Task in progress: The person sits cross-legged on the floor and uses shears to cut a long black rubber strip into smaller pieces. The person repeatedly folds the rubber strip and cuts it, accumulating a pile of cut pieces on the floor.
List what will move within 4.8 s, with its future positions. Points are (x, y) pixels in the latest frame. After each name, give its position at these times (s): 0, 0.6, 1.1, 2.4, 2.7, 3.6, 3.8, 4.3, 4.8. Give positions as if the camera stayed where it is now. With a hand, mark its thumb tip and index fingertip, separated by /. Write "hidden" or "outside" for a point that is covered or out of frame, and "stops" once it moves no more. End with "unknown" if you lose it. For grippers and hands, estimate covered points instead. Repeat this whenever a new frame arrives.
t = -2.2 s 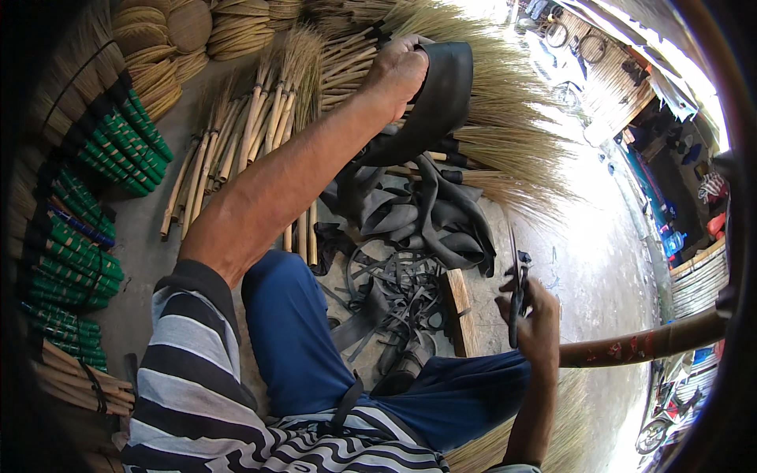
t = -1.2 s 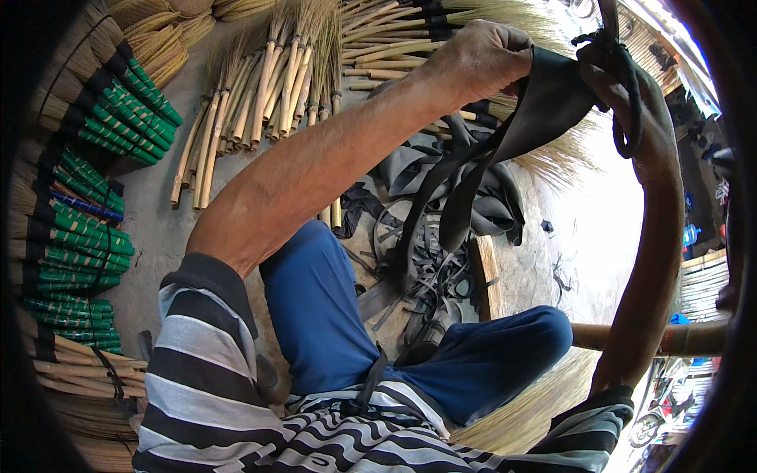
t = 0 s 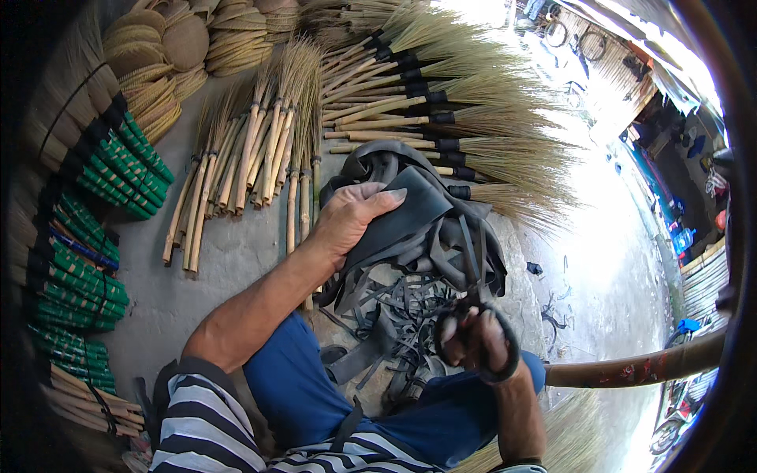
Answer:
large shears with black wrapped handles: (477, 302) (454, 319) (440, 326) (420, 343) (424, 340) (473, 318) (495, 315) (560, 325) (559, 324)
long black rubber strip: (396, 219) (391, 275) (382, 285) (368, 331) (354, 327) (102, 362) (140, 398) hidden hidden
left hand: (401, 192)/(413, 199) (404, 248)/(409, 252) (393, 266)/(398, 267) (381, 326)/(386, 320) (371, 324)/(373, 319) (68, 334)/(74, 322) (99, 359)/(90, 344) (354, 312)/(359, 289) (372, 339)/(360, 321)
right hand: (482, 311)/(449, 334) (463, 327)/(420, 349) (458, 342)/(422, 375) (431, 349)/(399, 377) (423, 351)/(414, 381) (483, 310)/(454, 338) (514, 299)/(481, 328) (580, 316)/(555, 326) (561, 325)/(525, 349)

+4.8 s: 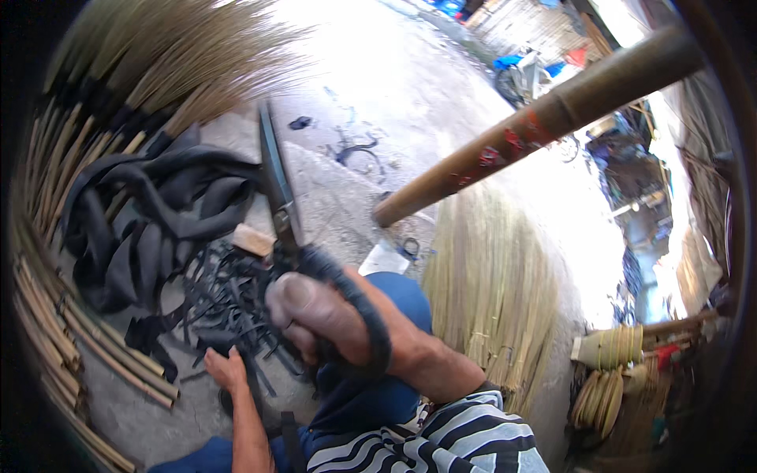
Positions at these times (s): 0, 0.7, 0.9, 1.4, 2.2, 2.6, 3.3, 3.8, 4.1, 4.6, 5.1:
large shears with black wrapped handles: (296, 251) (397, 289) (414, 295) (458, 248) (441, 242) (440, 242) (425, 251) (328, 335) (307, 316) (333, 238) (296, 292)
short wide black rubber piece: (218, 342) (214, 329) (225, 348) (239, 334) (209, 272) (209, 272) (218, 254) (289, 392) (289, 376) (303, 317) (254, 334)
left hand: (232, 350)/(208, 348) (213, 335)/(201, 336) (209, 332)/(204, 331) (192, 342)/(205, 332) (197, 337)/(194, 339) (219, 314)/(201, 312) (173, 256)/(177, 244) (276, 396)/(281, 394) (176, 334)/(205, 315) (326, 394)/(329, 376) (251, 340)/(263, 328)
right hand: (286, 271)/(289, 327) (397, 322)/(363, 346) (424, 327)/(389, 347) (459, 251)/(431, 286) (443, 242)/(418, 273) (437, 255)/(411, 281) (411, 269)/(392, 290) (344, 390)/(312, 361) (302, 376)/(300, 355) (303, 268)/(294, 256) (282, 323)/(282, 323)

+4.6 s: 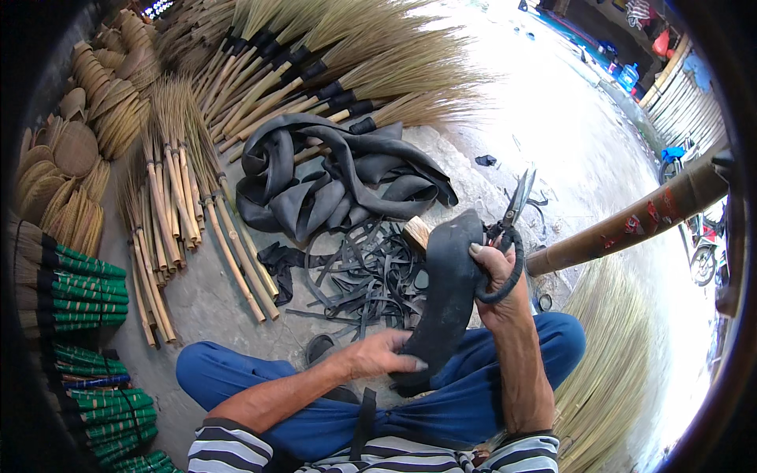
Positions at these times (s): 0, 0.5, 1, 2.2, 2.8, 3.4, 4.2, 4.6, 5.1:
large shears with black wrapped handles: (506, 233) (455, 270) (426, 283) (402, 306) stops
short wide black rubber piece: (447, 296) (398, 292) (369, 257) (362, 262) (365, 267) (367, 269) (369, 274) stops
left hand: (426, 365)/(435, 357) (401, 287)/(415, 285) (374, 266)/(380, 255) (366, 268)/(371, 265) (376, 280)/(379, 271) (381, 287)/(387, 278) (376, 282)/(381, 275) (387, 294)/(392, 283) (371, 277)/(378, 267)
right hand: (476, 246)/(472, 236) (433, 288)/(429, 291) (409, 303)/(417, 306) (386, 325)/(417, 324) (392, 325)/(420, 328) (394, 324)/(422, 324) (392, 326)/(421, 327) (394, 322)/(425, 312) (392, 328)/(421, 320)

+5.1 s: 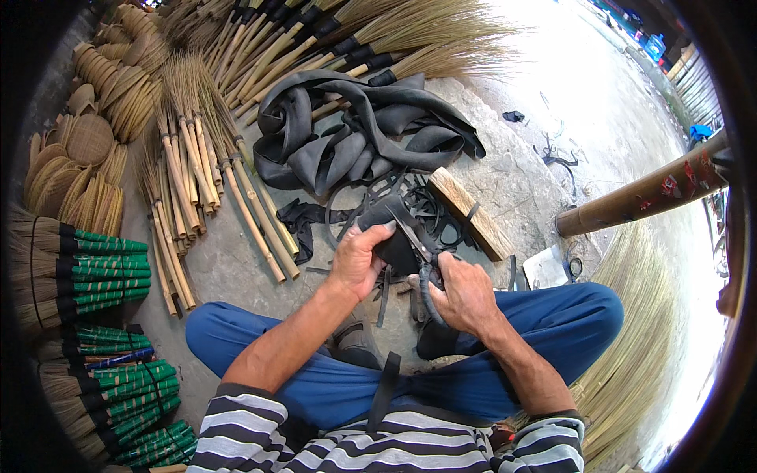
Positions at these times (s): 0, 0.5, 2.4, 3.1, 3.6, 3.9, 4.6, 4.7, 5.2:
large shears with black wrapped handles: (426, 260) (430, 261) (433, 249) (445, 235) (444, 221) (444, 222) (446, 223) (436, 223) (440, 228)
short wide black rubber piece: (393, 227) (394, 232) (397, 218) (381, 188) (378, 162) (376, 165) (375, 170) (368, 186) (392, 208)
left hand: (391, 226)/(398, 215) (406, 242)/(412, 234) (409, 231)/(417, 224) (401, 199)/(412, 187) (400, 193)/(412, 181) (398, 185)/(409, 178) (393, 180)/(403, 169) (377, 170)/(386, 157) (393, 183)/(400, 172)
right hand: (414, 284)/(446, 276) (417, 284)/(451, 285) (425, 276)/(456, 269) (426, 262)/(451, 249) (418, 251)/(455, 237) (418, 251)/(454, 245) (423, 252)/(454, 245) (420, 253)/(451, 243) (417, 254)/(451, 247)

